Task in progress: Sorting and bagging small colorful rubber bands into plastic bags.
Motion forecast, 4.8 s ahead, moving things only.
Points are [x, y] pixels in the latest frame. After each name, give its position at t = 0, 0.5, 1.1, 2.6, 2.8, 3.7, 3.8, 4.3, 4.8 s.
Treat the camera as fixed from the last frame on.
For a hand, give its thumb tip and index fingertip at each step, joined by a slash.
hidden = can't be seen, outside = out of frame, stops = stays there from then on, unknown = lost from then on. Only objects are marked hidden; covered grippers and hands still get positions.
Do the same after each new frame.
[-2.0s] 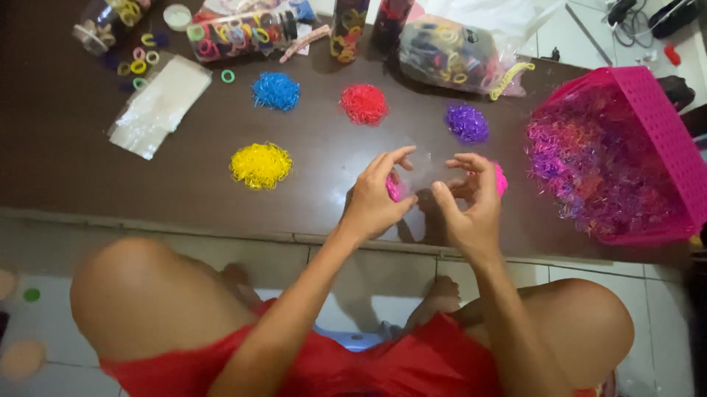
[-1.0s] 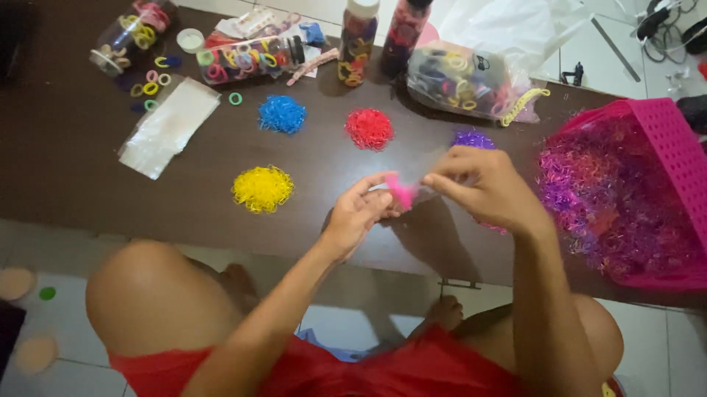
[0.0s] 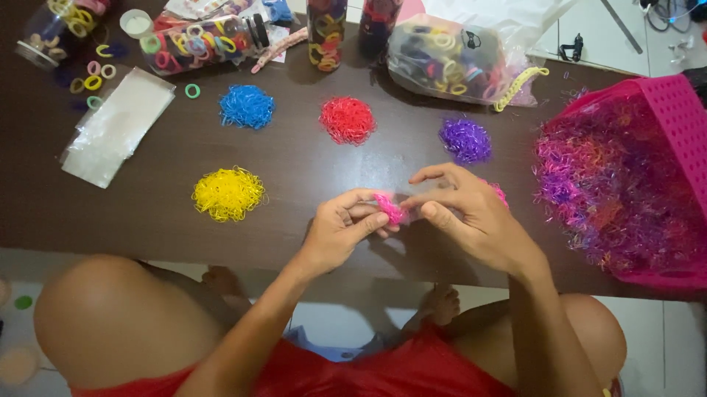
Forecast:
right hand: [427, 206]/[406, 212] [473, 185]/[443, 179] [485, 183]/[449, 190] [440, 186]/[403, 200] [442, 194]/[407, 209] [424, 198]/[392, 200] [430, 199]/[401, 206] [411, 222]/[391, 223] [410, 221]/[388, 221]

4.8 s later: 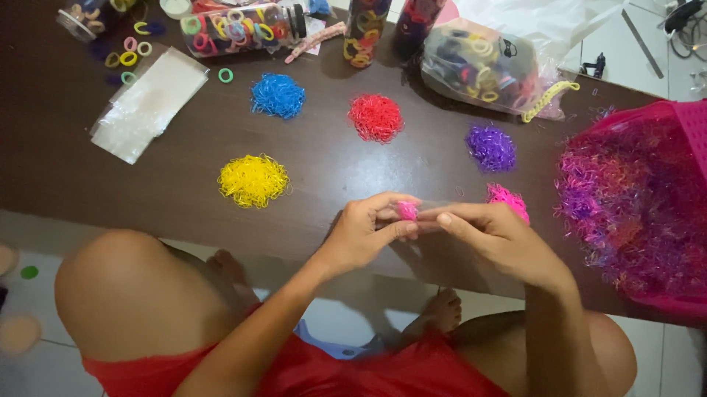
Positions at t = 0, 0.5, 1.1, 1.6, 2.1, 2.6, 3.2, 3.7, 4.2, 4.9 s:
small clear plastic bag of pink rubber bands: [418, 213] [419, 215] [417, 224] [426, 214] [436, 208] [433, 207] [428, 207] [420, 208] [423, 209] [401, 212]
left hand: [412, 224]/[418, 200] [414, 227]/[418, 202] [414, 225]/[421, 203] [410, 222]/[417, 204] [411, 220]/[415, 201] [412, 217]/[416, 196] [415, 219]/[416, 199] [416, 220]/[419, 203] [419, 219]/[411, 180] [415, 229]/[409, 183]
right hand: [439, 220]/[415, 219] [456, 226]/[430, 225] [428, 228]/[407, 226] [447, 219]/[427, 217] [460, 215]/[439, 207] [467, 215]/[443, 205] [453, 216]/[425, 210] [448, 211]/[422, 205] [458, 212]/[436, 193] [482, 183]/[487, 174]

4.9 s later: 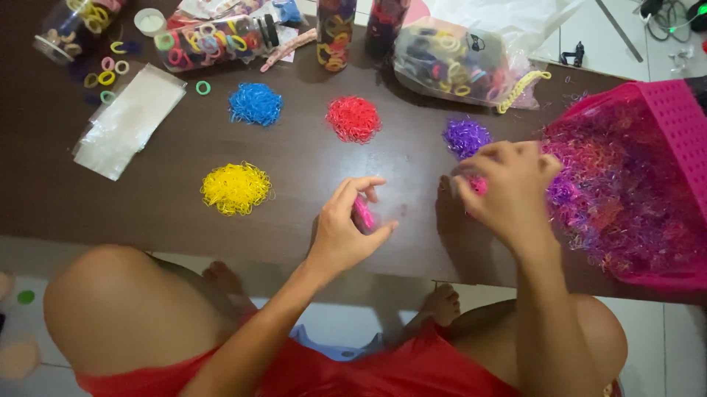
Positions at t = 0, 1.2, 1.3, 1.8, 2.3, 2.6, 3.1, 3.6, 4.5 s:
small clear plastic bag of pink rubber bands: [378, 212] [380, 211] [380, 210] [391, 208] [397, 217] [397, 219] [394, 215] [388, 217] [387, 217]
left hand: [393, 227]/[383, 182] [397, 227]/[380, 194] [396, 227]/[380, 193] [379, 210]/[378, 172] [390, 224]/[392, 198] [391, 227]/[393, 204] [383, 214]/[389, 198] [384, 215]/[389, 203] [387, 219]/[388, 204]
right hand: [457, 178]/[460, 169] [433, 184]/[426, 184] [432, 189]/[424, 186] [419, 210]/[411, 210] [407, 247]/[398, 225] [402, 255]/[389, 221] [417, 215]/[391, 212] [407, 222]/[376, 205] [408, 213]/[382, 211]

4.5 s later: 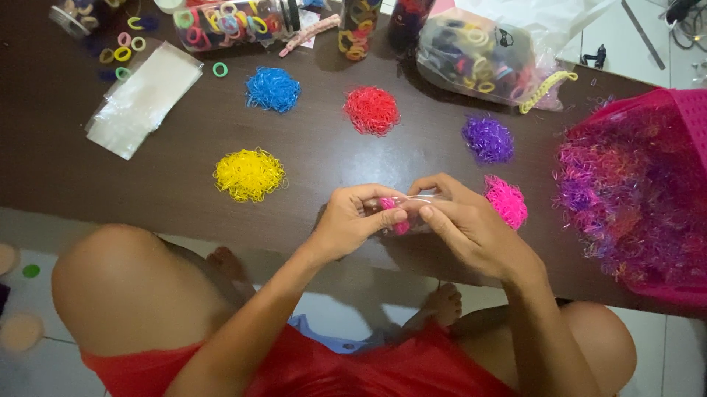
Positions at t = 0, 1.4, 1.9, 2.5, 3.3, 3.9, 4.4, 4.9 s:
small clear plastic bag of pink rubber bands: [404, 213] [411, 199] [394, 207] [404, 206] [367, 181] [368, 182] [367, 183] [378, 190]
left hand: [404, 215]/[405, 200] [406, 215]/[402, 185] [406, 224]/[404, 195] [412, 239]/[411, 172] [385, 202]/[359, 150] [385, 203]/[361, 154] [383, 204]/[362, 153] [387, 211]/[380, 163]
right hand: [427, 210]/[400, 207] [452, 200]/[440, 189] [420, 210]/[399, 213] [443, 204]/[417, 193] [489, 180]/[498, 173] [489, 178]/[497, 176] [478, 174]/[478, 170] [450, 192]/[462, 196]

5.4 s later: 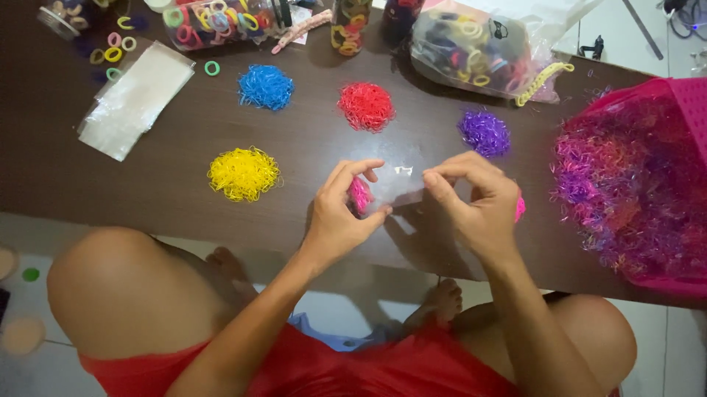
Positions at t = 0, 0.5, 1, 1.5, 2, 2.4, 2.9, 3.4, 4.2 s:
small clear plastic bag of pink rubber bands: [380, 190] [378, 190] [380, 191] [380, 192] [380, 193] [380, 193] [382, 191] [379, 199] [400, 192]
left hand: [390, 213]/[382, 164] [388, 212]/[382, 164] [386, 212]/[381, 166] [386, 212]/[383, 168] [388, 214]/[383, 168] [388, 215]/[383, 168] [390, 215]/[383, 168] [395, 219]/[392, 173] [391, 200]/[392, 181]
right hand: [423, 177]/[427, 177] [478, 155]/[478, 150] [496, 177]/[499, 167] [495, 175]/[506, 175] [497, 162]/[500, 157] [459, 167]/[461, 163] [422, 186]/[422, 179] [401, 219]/[392, 198] [420, 200]/[400, 188]

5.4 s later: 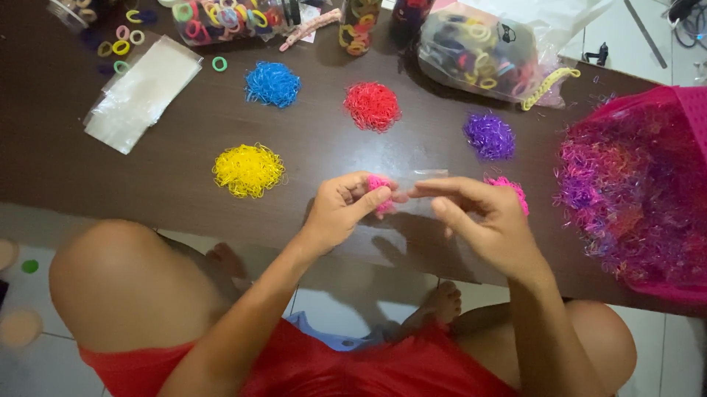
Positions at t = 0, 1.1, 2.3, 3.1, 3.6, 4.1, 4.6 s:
small clear plastic bag of pink rubber bands: [399, 192] [398, 199] [397, 188] [391, 195] [395, 205] [396, 207] [399, 211]
left hand: [394, 190]/[399, 189] [393, 204]/[395, 194] [384, 186]/[382, 173] [386, 186]/[377, 167] [390, 196]/[385, 168] [388, 192]/[384, 172] [392, 202]/[389, 178]
right hand: [437, 200]/[419, 183] [416, 212]/[406, 213] [397, 188]/[397, 189] [400, 193]/[404, 173] [402, 199]/[402, 166] [409, 193]/[411, 162] [424, 184]/[432, 170]

